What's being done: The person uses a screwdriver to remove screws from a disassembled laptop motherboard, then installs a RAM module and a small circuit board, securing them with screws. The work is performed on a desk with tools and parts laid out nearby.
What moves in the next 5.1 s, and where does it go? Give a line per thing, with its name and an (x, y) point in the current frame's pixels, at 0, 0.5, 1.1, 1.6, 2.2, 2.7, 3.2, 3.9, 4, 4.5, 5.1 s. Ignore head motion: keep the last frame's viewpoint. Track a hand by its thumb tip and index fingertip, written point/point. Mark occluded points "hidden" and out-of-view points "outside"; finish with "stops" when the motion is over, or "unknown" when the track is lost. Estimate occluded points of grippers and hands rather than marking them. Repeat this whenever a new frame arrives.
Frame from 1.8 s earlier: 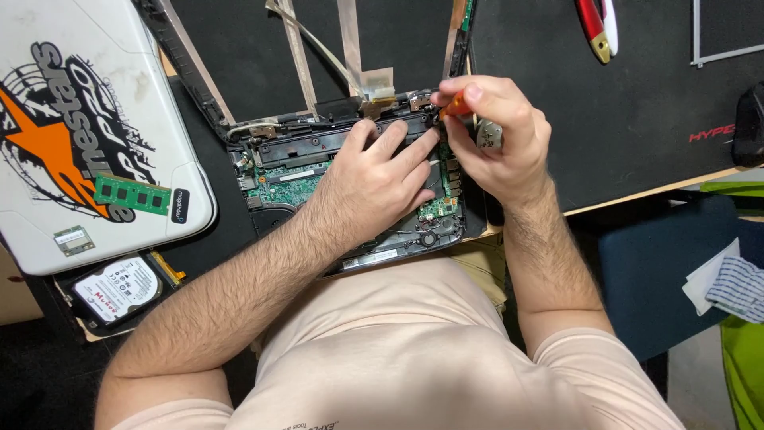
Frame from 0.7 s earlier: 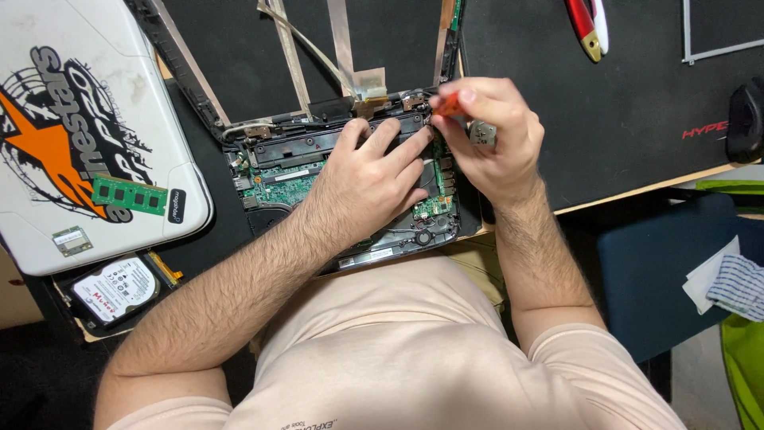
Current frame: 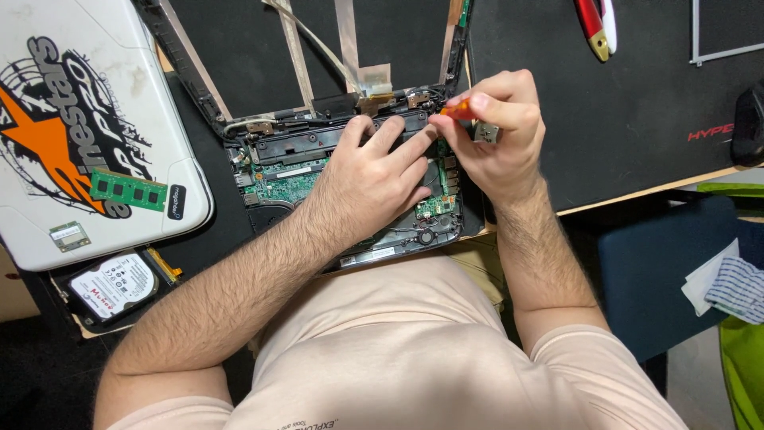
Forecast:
red and orange screwdriver: (457, 111) (453, 112) (460, 112) (455, 109) (459, 109) (460, 110) (455, 104) (453, 188) (427, 200) (385, 218) (378, 236)
left hand: (428, 187)/(413, 163) (426, 189)/(415, 167) (424, 190)/(414, 166) (423, 190)/(413, 168) (425, 188)/(415, 165) (428, 191)/(415, 165) (402, 137)/(411, 126) (343, 210)/(336, 195) (345, 207)/(336, 203) (358, 217)/(345, 217) (351, 216)/(346, 223)
right hand: (432, 111)/(475, 100) (440, 112)/(460, 101) (442, 111)/(472, 105) (439, 110)/(461, 99) (440, 115)/(469, 102) (447, 106)/(475, 100) (441, 107)/(466, 98) (441, 199)/(435, 157) (407, 200)/(402, 169) (372, 214)/(364, 203) (372, 211)/(365, 217)

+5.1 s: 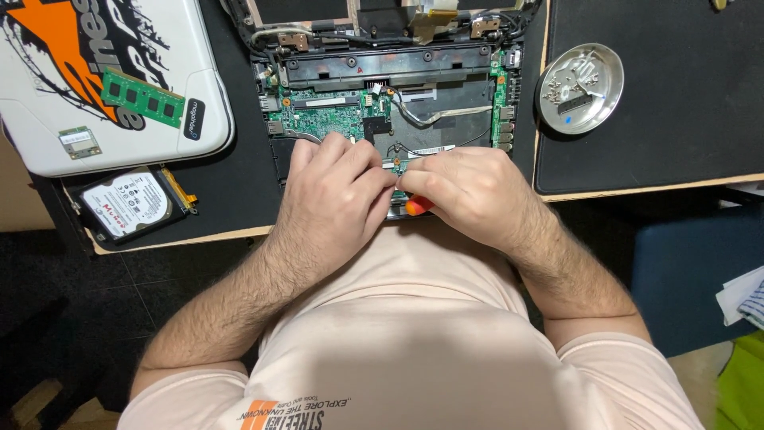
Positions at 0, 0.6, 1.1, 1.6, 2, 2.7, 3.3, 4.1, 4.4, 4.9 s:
red and orange screwdriver: (418, 204) (412, 195) (410, 195) (399, 200) (402, 198) (528, 175) (550, 157) (556, 158) stops
left hand: (391, 178)/(384, 185) (393, 184)/(385, 183) (393, 184)/(385, 183) (392, 185)/(384, 183) (397, 181)/(390, 176) (396, 172)/(389, 175) (396, 174)/(390, 172) (422, 193)/(411, 188) (426, 206)/(415, 202) (440, 201)/(428, 199)
right hand: (415, 175)/(407, 182) (411, 181)/(413, 180) (409, 181)/(412, 183) (402, 182)/(413, 190) (404, 180)/(407, 179) (511, 167)/(511, 137) (540, 155)/(553, 150) (578, 89)/(581, 86) (553, 73)/(558, 84) (577, 87)/(574, 90)

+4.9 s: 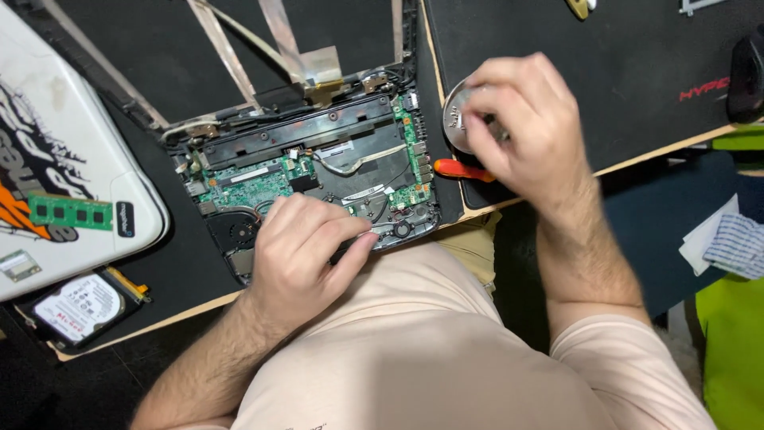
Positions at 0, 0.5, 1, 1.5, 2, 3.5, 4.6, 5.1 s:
short white ribbon cable: hidden (380, 208) (375, 218) (380, 214) (310, 207) (336, 224) stops
left hand: (374, 229)/(363, 230) (382, 218)/(376, 209) (376, 223)/(379, 208) (360, 217)/(363, 208) (297, 210)/(294, 205) (338, 223)/(337, 217) (341, 229)/(344, 218) (335, 226)/(341, 222)
right hand: (473, 101)/(471, 105) (389, 206)/(399, 201) (383, 223)/(400, 209) (388, 230)/(394, 188) (377, 185)/(370, 188) (344, 221)/(341, 228) (339, 216)/(337, 223) (338, 218)/(338, 225)

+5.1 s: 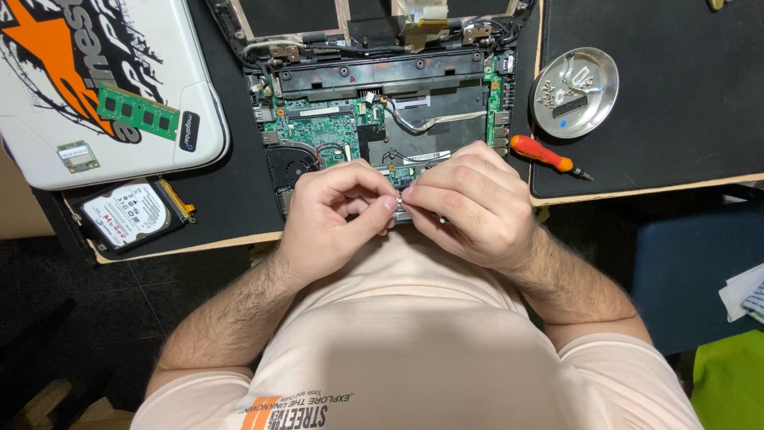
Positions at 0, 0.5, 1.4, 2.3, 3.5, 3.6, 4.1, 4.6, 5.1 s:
left hand: (392, 201)/(398, 198) (394, 200)/(399, 203) (416, 214)/(409, 181) (425, 227)/(410, 186) (424, 222)/(408, 184) (424, 222)/(407, 185) (422, 222)/(408, 184) (430, 218)/(406, 178) (431, 221)/(407, 178)
right hand: (404, 193)/(403, 201) (403, 198)/(402, 202) (425, 165)/(428, 174) (424, 166)/(428, 175) (424, 163)/(429, 177) (423, 163)/(429, 176) (425, 169)/(425, 177) (422, 170)/(426, 172) (424, 173)/(426, 170)

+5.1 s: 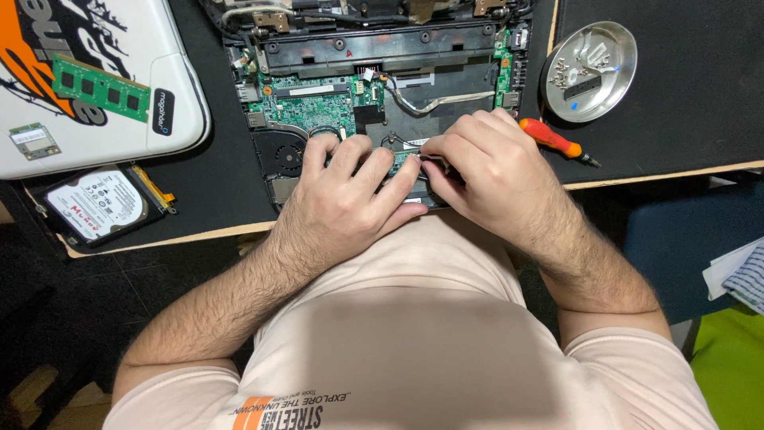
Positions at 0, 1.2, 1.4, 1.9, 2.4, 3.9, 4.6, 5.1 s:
left hand: (433, 206)/(409, 160) (432, 207)/(407, 160) (431, 211)/(403, 162) (431, 210)/(404, 163) (432, 209)/(405, 162) (419, 207)/(400, 149) (427, 195)/(399, 156) (424, 174)/(413, 153)
right hand: (426, 154)/(429, 151) (419, 152)/(430, 153) (421, 147)/(431, 153) (422, 146)/(431, 154) (419, 149)/(429, 155) (429, 163)/(430, 163) (434, 140)/(439, 144) (436, 144)/(446, 145)

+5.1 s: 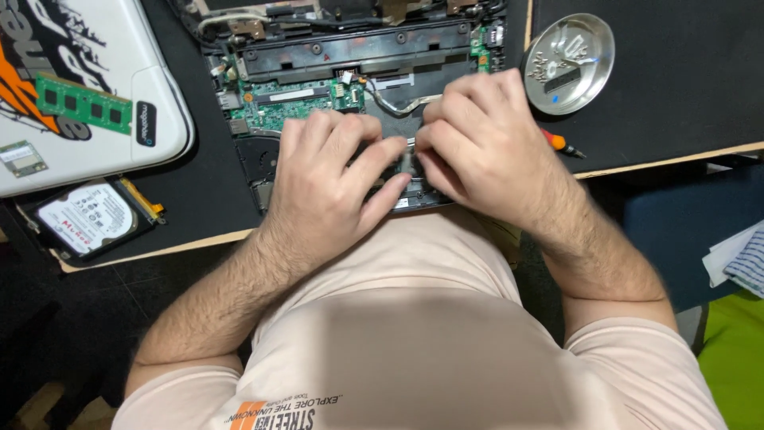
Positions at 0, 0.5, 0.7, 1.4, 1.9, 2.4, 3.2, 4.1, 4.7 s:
red and orange screwdriver: (554, 140) (542, 123) (535, 131) (452, 173) (450, 173) (477, 170) (439, 209) (424, 215) (429, 220)
left hand: (408, 168)/(395, 148) (387, 198)/(377, 194) (396, 196)/(386, 201) (391, 193)/(382, 205) (391, 194)/(380, 206) (394, 200)/(383, 197) (399, 192)/(398, 181) (394, 193)/(393, 181) (386, 184)/(386, 189)
right hand: (419, 138)/(428, 138) (559, 129)/(570, 119) (544, 147)/(553, 121) (428, 178)/(464, 170) (425, 175)/(461, 171) (449, 171)/(479, 165) (418, 178)/(409, 177) (416, 182)/(405, 182) (410, 196)/(403, 182)

